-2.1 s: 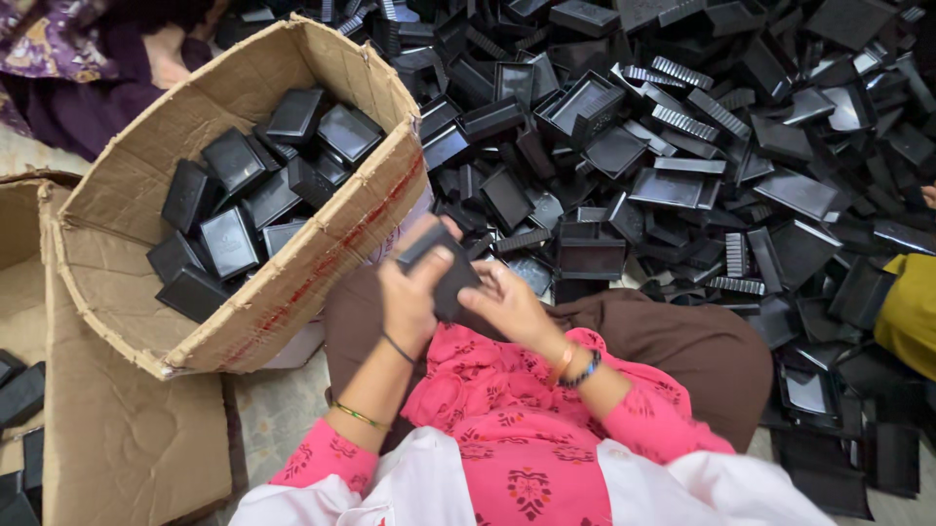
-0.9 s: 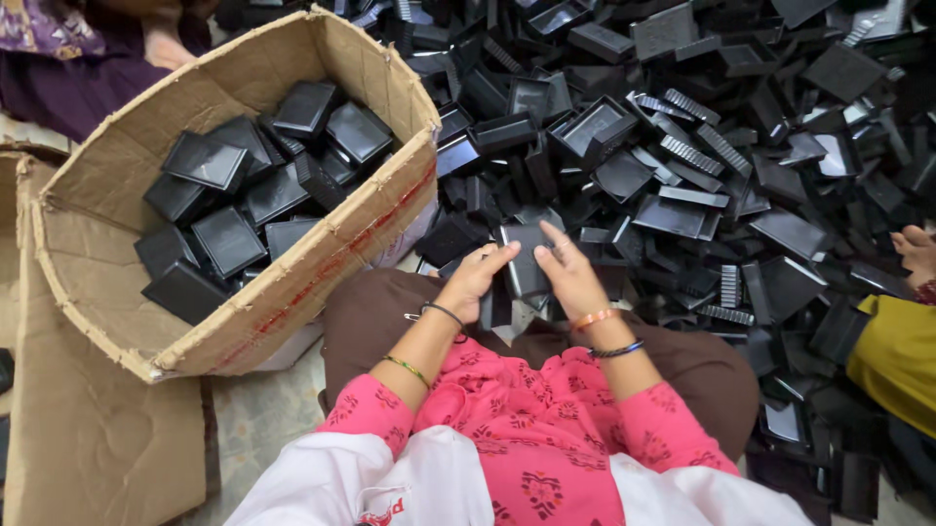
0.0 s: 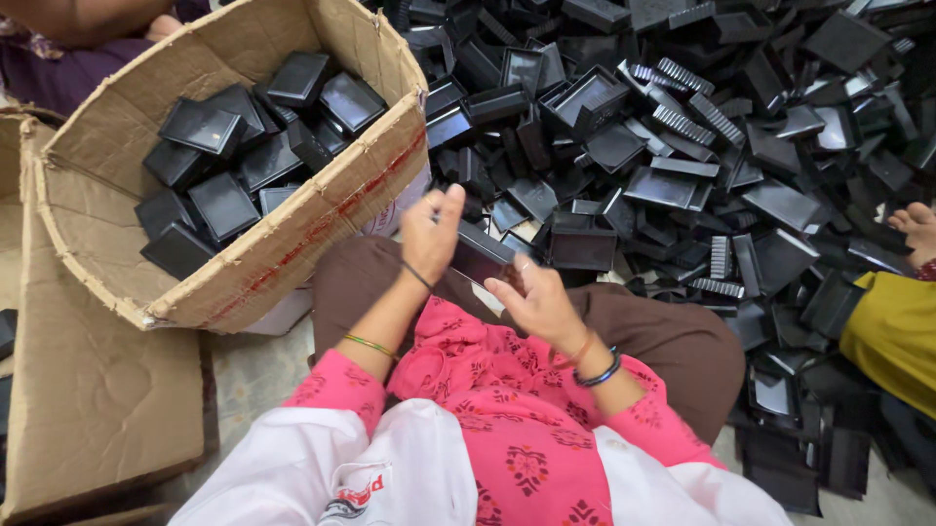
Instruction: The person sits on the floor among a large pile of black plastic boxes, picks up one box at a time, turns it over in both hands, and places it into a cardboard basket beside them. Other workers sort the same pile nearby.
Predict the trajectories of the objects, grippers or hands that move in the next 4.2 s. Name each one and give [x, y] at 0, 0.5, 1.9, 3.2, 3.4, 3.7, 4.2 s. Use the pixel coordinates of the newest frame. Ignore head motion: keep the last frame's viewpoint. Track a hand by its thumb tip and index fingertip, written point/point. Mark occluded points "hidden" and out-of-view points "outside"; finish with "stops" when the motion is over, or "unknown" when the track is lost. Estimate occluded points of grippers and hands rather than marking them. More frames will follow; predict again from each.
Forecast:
black plastic box: [483, 256] [355, 97] stops
black plastic box: hidden [472, 245] [468, 256] [468, 232] [351, 145] [176, 153] [176, 153]
left hand: [447, 184]/[449, 212] [477, 224]/[456, 209] [466, 208]/[468, 205] [471, 208]/[468, 176] [325, 134]/[368, 129] [444, 201]/[451, 212] [460, 224]/[455, 207]
right hand: [494, 273]/[505, 259] [503, 272]/[503, 265] [489, 231]/[502, 207] [489, 246]/[484, 222] [471, 246]/[477, 249] [472, 266]/[485, 272] [502, 196]/[500, 173]

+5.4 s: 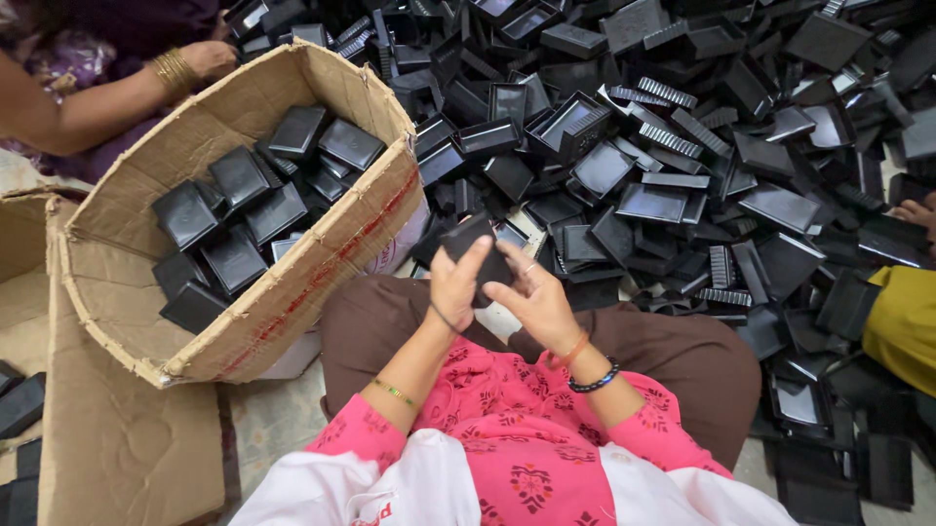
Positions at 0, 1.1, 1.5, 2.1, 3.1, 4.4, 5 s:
black plastic box: [477, 256] [256, 222] stops
black plastic box: hidden [478, 264] [484, 259] [483, 246] [306, 131] stops
black plastic box: hidden hidden hidden hidden [465, 258] [508, 284] [517, 282]
left hand: [483, 243]/[482, 228] [445, 214]/[473, 217] [432, 223]/[476, 222] [492, 235]/[488, 213] [475, 234]/[459, 222] [473, 245]/[506, 242] [468, 238]/[512, 234]
right hand: [487, 291]/[497, 249] [504, 193]/[518, 167] [503, 241]/[511, 213] [508, 263]/[510, 237] [497, 253]/[496, 241] [524, 286]/[539, 252] [512, 297]/[524, 262]

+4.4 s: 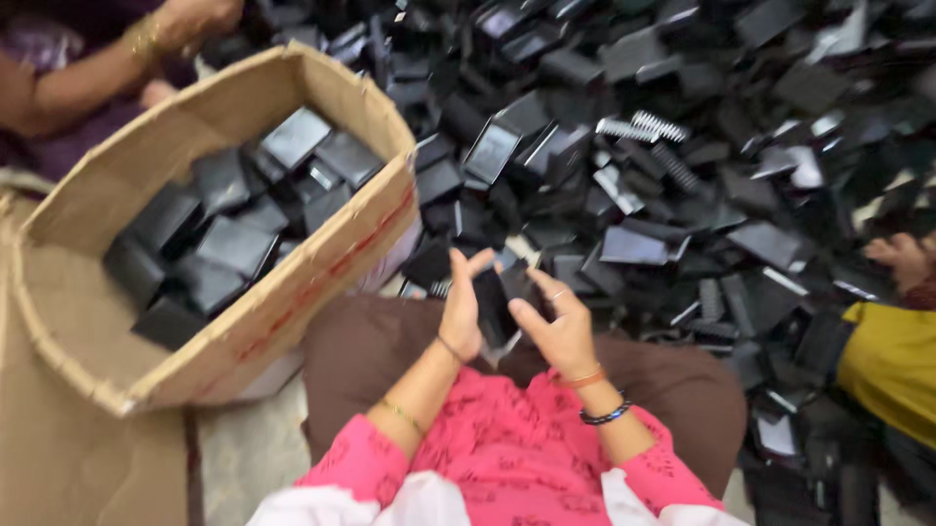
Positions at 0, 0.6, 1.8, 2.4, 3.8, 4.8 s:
black plastic box: [497, 304] [508, 312] [249, 261] stops
black plastic box: hidden hidden [470, 301] [486, 288] [485, 308] [271, 186]
left hand: [462, 261]/[495, 259] [458, 255]/[501, 252] [458, 261]/[469, 235] [470, 270]/[482, 272] [449, 262]/[454, 282] [491, 291]/[474, 268]
right hand: [513, 307]/[529, 272] [501, 317]/[515, 283] [489, 283]/[486, 285] [495, 298]/[500, 258] [489, 330]/[496, 317] [489, 332]/[491, 306]

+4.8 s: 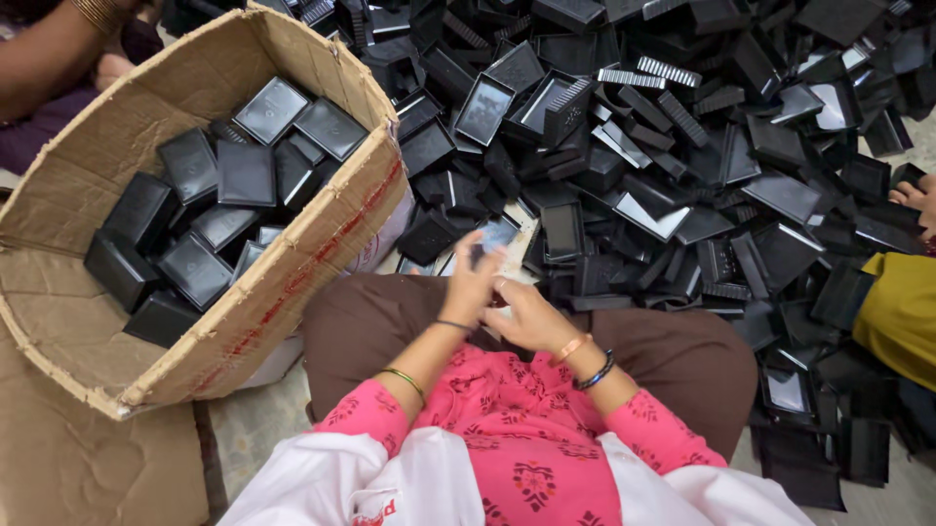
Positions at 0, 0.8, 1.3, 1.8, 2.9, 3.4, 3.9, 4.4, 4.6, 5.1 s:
black plastic box: [486, 263] [511, 250] [504, 285] [601, 327] hidden [221, 231] stops
black plastic box: hidden hidden hidden hidden hidden hidden [489, 235] [526, 295] [527, 261] [543, 251]
left hand: [493, 259]/[474, 236] [498, 224]/[510, 236] [446, 194]/[490, 209] [563, 271]/[557, 212] unknown
right hand: [492, 303]/[493, 276] [526, 247]/[524, 231] [495, 284]/[506, 244] [551, 315]/[567, 266] [615, 213]/[635, 193] [639, 211]/[634, 222] [566, 270]/[610, 233] [651, 247]/[677, 231] [577, 279]/[583, 252] [545, 282]/[559, 238]

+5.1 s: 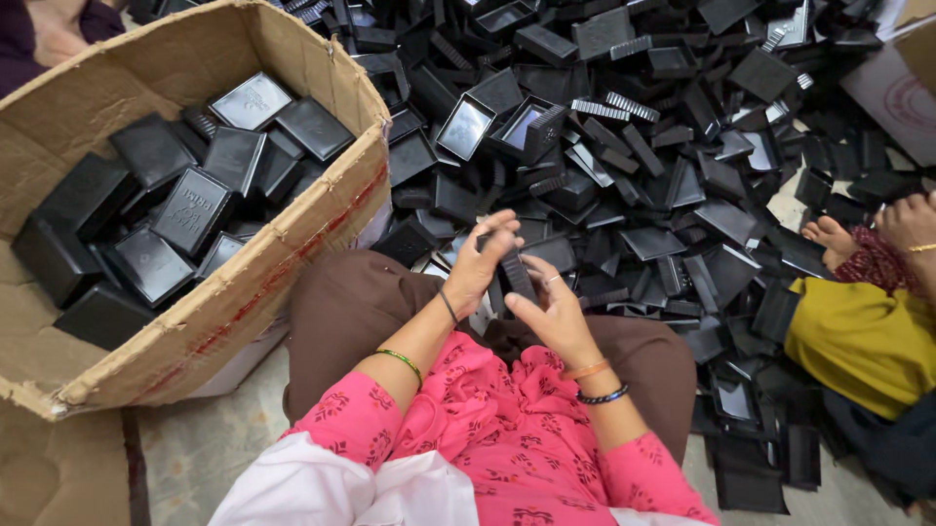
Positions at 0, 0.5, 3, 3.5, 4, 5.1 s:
black plastic box: [509, 272] [477, 268] [135, 139] stops
left hand: [500, 235]/[508, 219] [444, 224]/[483, 234] unknown
right hand: [517, 296]/[529, 254] [478, 314]/[498, 268] [574, 283]/[584, 270] [574, 282]/[582, 271] [572, 284]/[578, 274] [499, 296]/[509, 292]

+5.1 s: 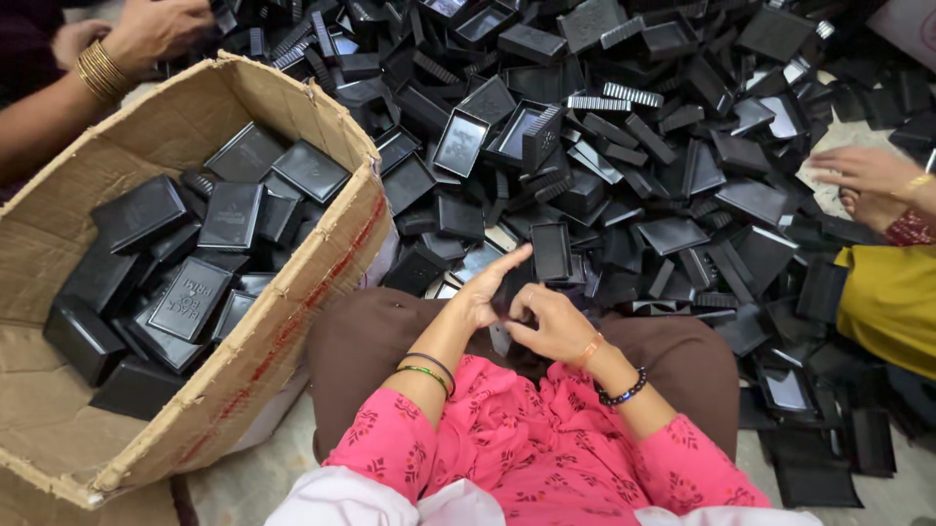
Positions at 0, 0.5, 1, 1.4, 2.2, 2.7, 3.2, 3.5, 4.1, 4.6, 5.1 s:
black plastic box: hidden [496, 297] [500, 277] [492, 279] [220, 251] stops
black plastic box: hidden hidden hidden hidden hidden hidden [488, 258] [505, 297] [505, 267] [502, 256] [423, 247]
left hand: [514, 247]/[516, 259] [508, 238]/[513, 254] [473, 224]/[501, 238] [449, 224]/[493, 240] [466, 216]/[457, 216] [512, 247]/[525, 271] [497, 235]/[483, 221] [523, 236]/[525, 254] [467, 214]/[505, 226] [494, 227]/[499, 221] [399, 228]/[393, 198]
right hand: [520, 306]/[530, 300] [549, 253]/[545, 254] [513, 274]/[521, 248] [496, 320]/[514, 276] [495, 272]/[513, 257] [501, 298]/[500, 296] [558, 235]/[565, 222] [568, 246]/[583, 229] [510, 280]/[519, 247] [498, 281]/[508, 246] [500, 257]/[504, 237]

